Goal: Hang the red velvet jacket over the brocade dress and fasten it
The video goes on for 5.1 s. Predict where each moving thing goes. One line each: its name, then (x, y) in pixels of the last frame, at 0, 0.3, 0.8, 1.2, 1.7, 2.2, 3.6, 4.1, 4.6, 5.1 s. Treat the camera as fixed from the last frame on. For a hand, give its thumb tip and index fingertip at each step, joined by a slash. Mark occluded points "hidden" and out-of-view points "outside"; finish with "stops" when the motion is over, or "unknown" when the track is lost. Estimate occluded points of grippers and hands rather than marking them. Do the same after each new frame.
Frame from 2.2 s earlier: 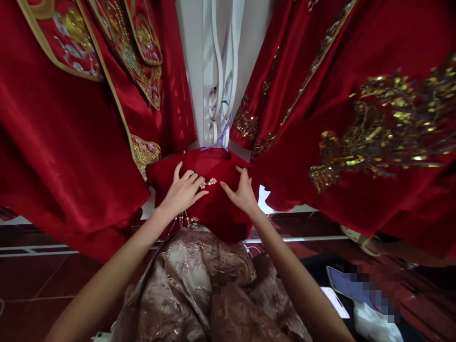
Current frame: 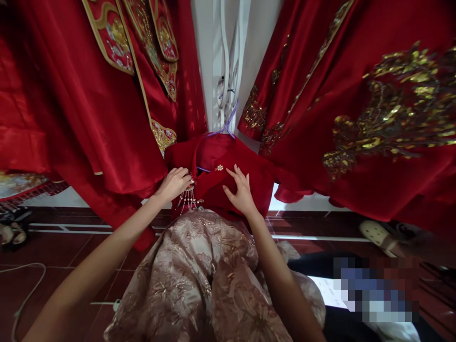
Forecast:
red velvet jacket: (217, 181) (217, 181) (216, 182) (216, 182) (216, 180) (235, 177) (212, 164) (208, 176) (204, 189) (200, 202)
pink-gold brocade dress: (210, 276) (210, 276) (210, 276) (210, 276) (210, 276) (210, 276) (216, 256) (214, 270) (217, 273) (214, 274)
left hand: (191, 181)/(187, 183) (189, 180)/(187, 184) (197, 202)/(195, 195) (198, 202)/(200, 199) (191, 203)/(196, 204) (203, 158)/(188, 140) (170, 147)/(172, 158) unknown
right hand: (226, 188)/(227, 170) (225, 186)/(226, 170) (223, 188)/(225, 171) (224, 188)/(226, 171) (223, 184)/(226, 173) (202, 167)/(224, 166) (278, 155)/(271, 158) (261, 167)/(259, 169) (276, 180)/(273, 177) (285, 221)/(284, 225)

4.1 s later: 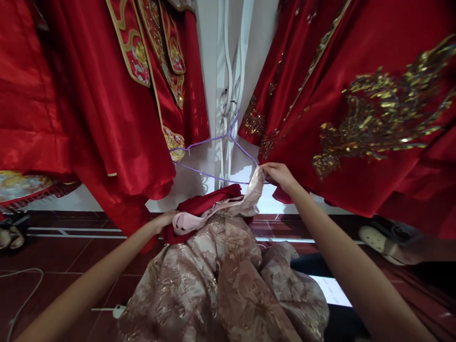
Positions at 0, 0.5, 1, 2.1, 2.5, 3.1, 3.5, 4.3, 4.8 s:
red velvet jacket: (213, 179) (209, 191) (206, 203) (209, 227) (204, 213) (198, 216) stops
pink-gold brocade dress: (217, 271) (222, 274) (219, 275) (219, 300) (222, 287) (233, 288) (232, 290) (238, 286) (237, 293)
right hand: (261, 170)/(259, 172) (275, 181)/(272, 179) (284, 219)/(284, 223) (341, 225)/(326, 230) (288, 189)/(282, 192) (304, 188)/(299, 189) (298, 186)/(292, 186) (274, 158)/(280, 166) (278, 152)/(286, 165)

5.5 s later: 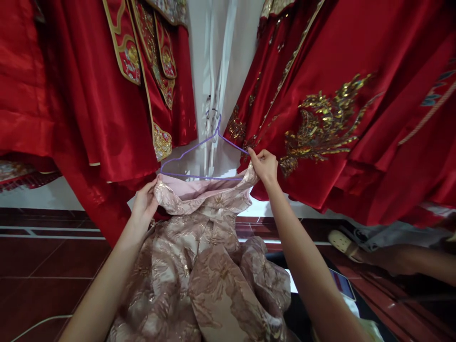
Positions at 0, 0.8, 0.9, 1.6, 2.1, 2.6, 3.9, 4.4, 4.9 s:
pink-gold brocade dress: (207, 261) (199, 263) (200, 261) (204, 259) (204, 257) (208, 251) (208, 237) (202, 240) (200, 247)
left hand: (159, 183)/(159, 178) (154, 186)/(151, 180) (154, 185)/(150, 181) (170, 178)/(164, 172) (182, 179)/(182, 176) (193, 162)/(197, 161) unknown

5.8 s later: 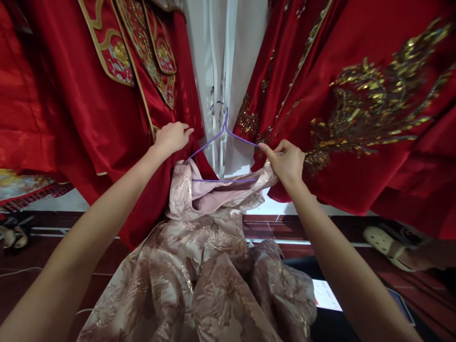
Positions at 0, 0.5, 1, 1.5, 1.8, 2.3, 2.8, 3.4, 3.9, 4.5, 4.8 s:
red velvet jacket: (158, 190) (174, 187) (178, 184) (181, 170) (202, 168) (214, 166) (224, 164) (226, 164) (226, 165) (221, 165) (223, 167)
pink-gold brocade dress: (208, 258) (211, 259) (214, 261) (210, 268) (210, 276) (209, 281) stops
purple wire hanger: (225, 140) (217, 139) (223, 140) (216, 142) (215, 146) (213, 143) (214, 147) (218, 142) stops
left hand: (195, 135)/(191, 136) (209, 131)/(206, 132) (211, 147)/(202, 150) (198, 153)/(202, 153) (197, 155)/(201, 155) (199, 155)/(196, 147) (193, 156)/(191, 149) (192, 160)/(190, 151) (195, 160)/(193, 150) (191, 164)/(190, 163) (206, 179)/(207, 171)
right hand: (262, 144)/(277, 156) (249, 157)/(256, 172) (256, 156)/(264, 160) (213, 169)/(206, 168) (215, 164)/(209, 165) (233, 157)/(231, 145) (297, 158)/(291, 151) (286, 177)/(280, 173) (286, 195)/(279, 186) (261, 161)/(259, 163) (251, 160)/(244, 169)

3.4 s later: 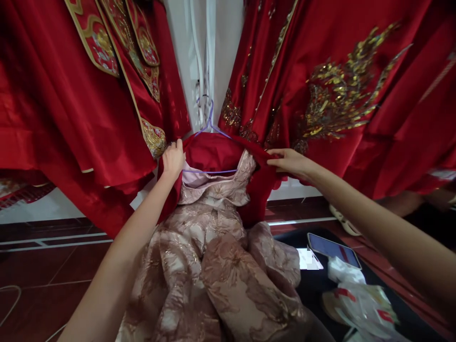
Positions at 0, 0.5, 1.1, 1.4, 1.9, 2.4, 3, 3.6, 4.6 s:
red velvet jacket: (215, 155) (215, 155) (211, 155) (212, 157) (214, 161) (213, 163) (213, 163) (214, 164) (212, 170)
left hand: (182, 153)/(180, 144) (185, 153)/(182, 144) (182, 157)/(180, 156) (197, 170)/(198, 162) (202, 175)/(197, 169) (201, 178)/(201, 175) (206, 177)/(204, 176) (209, 177)/(209, 178) (186, 201)/(186, 203)
right hand: (267, 162)/(262, 160) (268, 177)/(262, 171) (245, 149)/(244, 152) (237, 149)/(231, 158) (208, 174)/(210, 166) (207, 176)/(207, 171) (207, 174)/(205, 168) (209, 175)/(205, 168) (217, 194)/(220, 181)

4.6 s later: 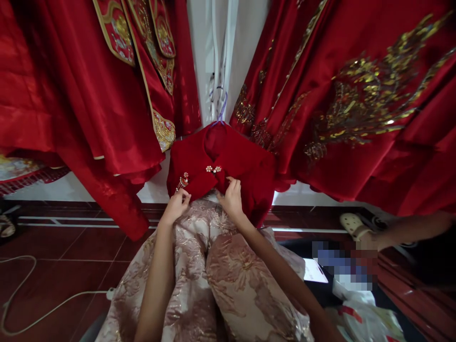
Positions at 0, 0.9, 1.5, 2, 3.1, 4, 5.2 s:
left hand: (190, 196)/(189, 199) (218, 202)/(214, 185) (218, 212)/(216, 189) (217, 197)/(219, 197) (187, 183)/(180, 180) (189, 180)/(187, 176) (199, 201)/(192, 195)
right hand: (221, 193)/(226, 180) (242, 184)/(237, 187) (212, 207)/(213, 187) (231, 196)/(237, 175) (199, 186)/(199, 183) (192, 176)/(192, 176) (216, 199)/(210, 199)

